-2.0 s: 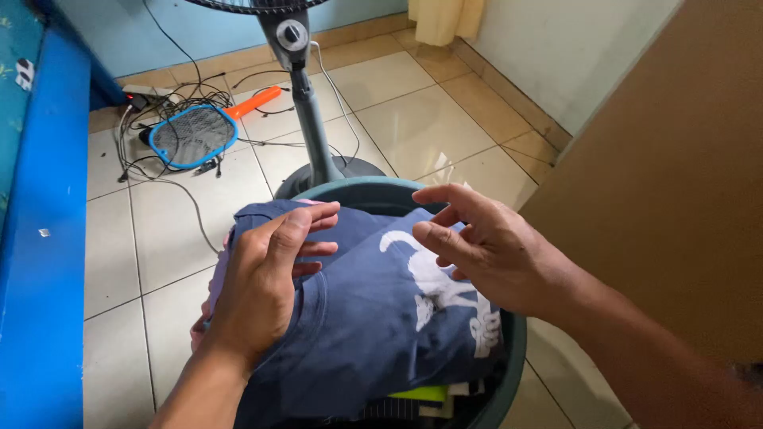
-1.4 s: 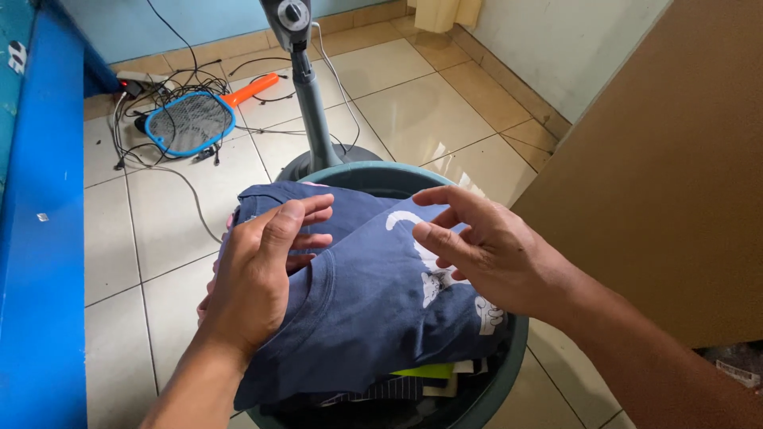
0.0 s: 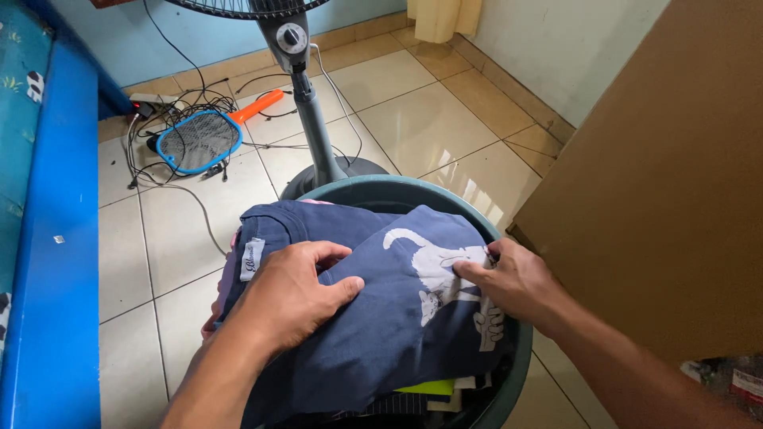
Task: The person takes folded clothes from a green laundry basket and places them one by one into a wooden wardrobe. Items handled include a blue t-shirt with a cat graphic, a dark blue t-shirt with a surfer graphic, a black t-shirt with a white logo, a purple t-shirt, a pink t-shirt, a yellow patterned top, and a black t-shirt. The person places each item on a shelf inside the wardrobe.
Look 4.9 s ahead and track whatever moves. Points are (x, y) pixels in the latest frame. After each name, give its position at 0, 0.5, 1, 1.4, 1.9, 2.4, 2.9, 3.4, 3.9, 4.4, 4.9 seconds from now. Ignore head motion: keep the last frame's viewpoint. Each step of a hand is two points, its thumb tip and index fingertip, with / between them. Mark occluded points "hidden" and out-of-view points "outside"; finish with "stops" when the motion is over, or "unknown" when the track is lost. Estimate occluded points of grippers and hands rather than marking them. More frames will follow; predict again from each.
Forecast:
blue t-shirt with cat graphic: (384, 316) (414, 310) (449, 256) (495, 213) (473, 186) (455, 213) (522, 128) (686, 136) outside hidden hidden
left hand: (363, 287)/(352, 257) (375, 274)/(355, 247) (509, 193)/(504, 176) (449, 260)/(462, 248) (416, 192)/(400, 193) (476, 149)/(463, 148) (465, 214)/(468, 189) (518, 79)/(524, 72) outside outside unknown
right hand: (458, 264)/(488, 252) (471, 252)/(470, 228) (500, 194)/(454, 151) (565, 127)/(535, 98) (576, 137)/(569, 102) (469, 178)/(474, 149) (539, 60)/(542, 48) outside/(712, 58) outside unknown

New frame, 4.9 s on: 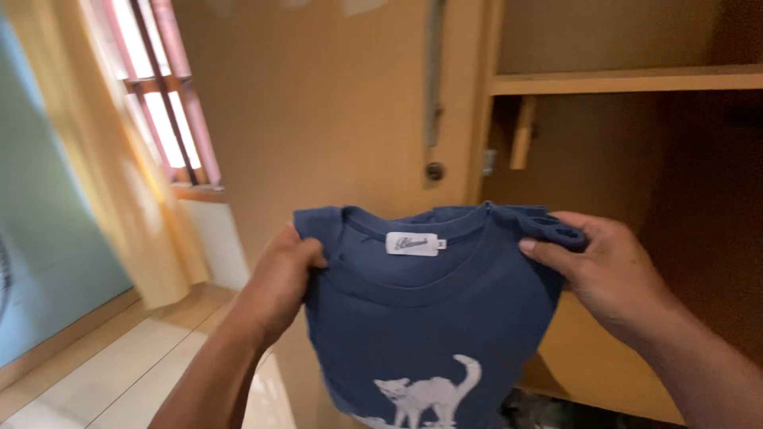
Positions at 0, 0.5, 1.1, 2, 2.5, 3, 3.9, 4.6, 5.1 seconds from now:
blue t-shirt with cat graphic: (429, 328) (731, 343) outside (721, 341) (667, 318) (612, 314) (582, 291) (573, 296) (557, 291)
left hand: (322, 264)/(321, 255) (511, 245)/(509, 241) (569, 250)/(566, 247) (546, 263)/(552, 276) (539, 251)/(537, 257) (526, 257)/(528, 260) (528, 266)/(524, 272) (536, 293)/(522, 288) (532, 314)/(515, 300)
right hand: (522, 248)/(515, 229) (719, 263)/(732, 252) (758, 280)/outside (711, 285)/(717, 285) (673, 269)/(674, 270) (621, 269)/(630, 267) (599, 314)/(596, 294) (589, 298)/(589, 284) (593, 322)/(595, 316)

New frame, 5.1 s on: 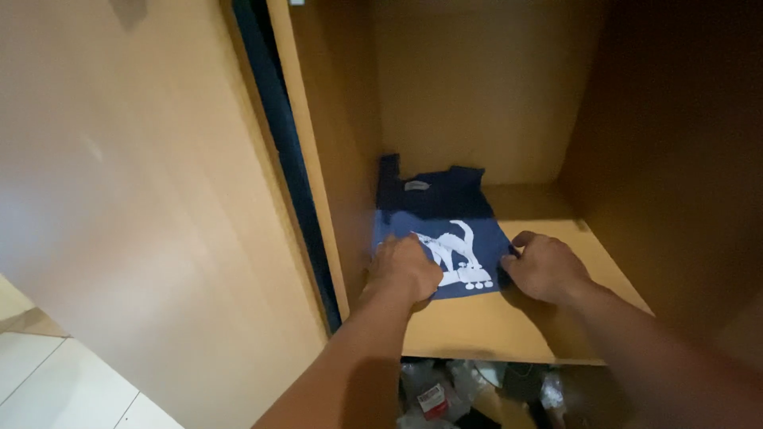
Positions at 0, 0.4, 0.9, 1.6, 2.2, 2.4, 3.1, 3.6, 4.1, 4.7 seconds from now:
blue t-shirt with cat graphic: (439, 236) (444, 233) (461, 241) (443, 290) (443, 290) (443, 290) (443, 290) hidden hidden hidden
left hand: (428, 264)/(412, 244) (435, 260)/(416, 241) (442, 258)/(420, 239) (433, 166)/(419, 173) (438, 230)/(439, 133) (249, 282)/(309, 160) unknown
right hand: (510, 256)/(514, 246) (525, 264)/(528, 282) (539, 289)/(545, 292) (462, 191)/(464, 182) (467, 155)/(461, 125) (423, 164)/(418, 125) outside unknown

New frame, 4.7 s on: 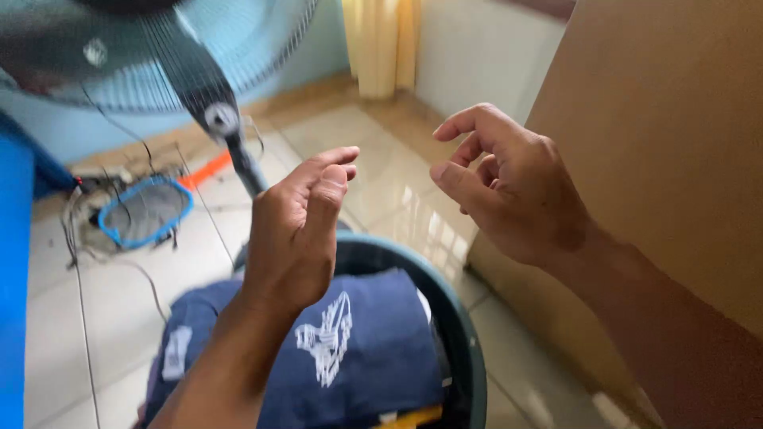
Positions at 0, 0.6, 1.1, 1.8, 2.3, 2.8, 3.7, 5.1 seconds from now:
dark blue t-shirt with surfer graphic: (310, 348) (310, 348) (278, 336) (298, 319) (292, 323) (261, 322) hidden hidden
left hand: (336, 173)/(359, 153) (317, 303)/(324, 289) (322, 302)/(325, 290) (359, 306)/(353, 287) (269, 323)/(266, 307) (232, 273)/(211, 271) (395, 189)/(402, 175) unknown
right hand: (445, 172)/(441, 150) (404, 296)/(411, 287) (383, 298)/(399, 297) (368, 293)/(359, 298) (376, 275)/(367, 278) (400, 272)/(384, 258) (410, 210)/(425, 212) unknown

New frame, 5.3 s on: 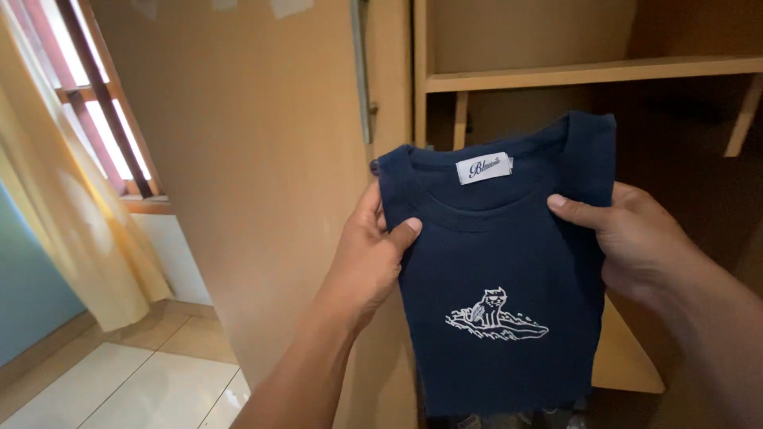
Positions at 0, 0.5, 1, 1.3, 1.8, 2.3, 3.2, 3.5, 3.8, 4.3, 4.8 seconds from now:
dark blue t-shirt with surfer graphic: (501, 274) (537, 278) (543, 276) (549, 314) (542, 348) (525, 368) (508, 307) (505, 317) (503, 330) (497, 319) (500, 301)
left hand: (420, 225)/(416, 173) (472, 208)/(479, 177) (512, 232)/(495, 203) (501, 270)/(500, 251) (498, 304)/(493, 282) (487, 307)/(480, 287) (470, 239)/(469, 243) (474, 240)/(471, 243) (467, 249)/(472, 253) (474, 250)/(460, 215) (502, 262)/(492, 258)
right hand: (549, 206)/(551, 189) (608, 201)/(605, 183) (613, 201)/(612, 191) (603, 249)/(597, 242) (595, 295)/(591, 287) (581, 338)/(566, 297) (539, 244)/(545, 244) (535, 267)/(547, 268) (545, 275)/(545, 287) (540, 273)/(545, 266) (541, 274)/(556, 293)

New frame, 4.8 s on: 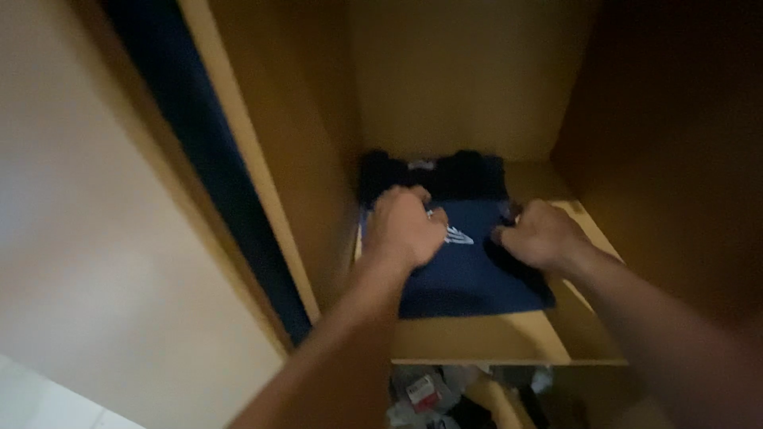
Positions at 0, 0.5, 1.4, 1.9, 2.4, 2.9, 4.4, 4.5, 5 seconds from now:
dark blue t-shirt with surfer graphic: (453, 238) (460, 256) (460, 256) (460, 256) (460, 256) (460, 256) hidden hidden hidden
left hand: (440, 213)/(429, 203) (458, 270)/(457, 242) (430, 355)/(458, 214) unknown
right hand: (496, 226)/(517, 252) (486, 241)/(476, 208) (520, 258)/(500, 193) (689, 356)/(645, 230) unknown

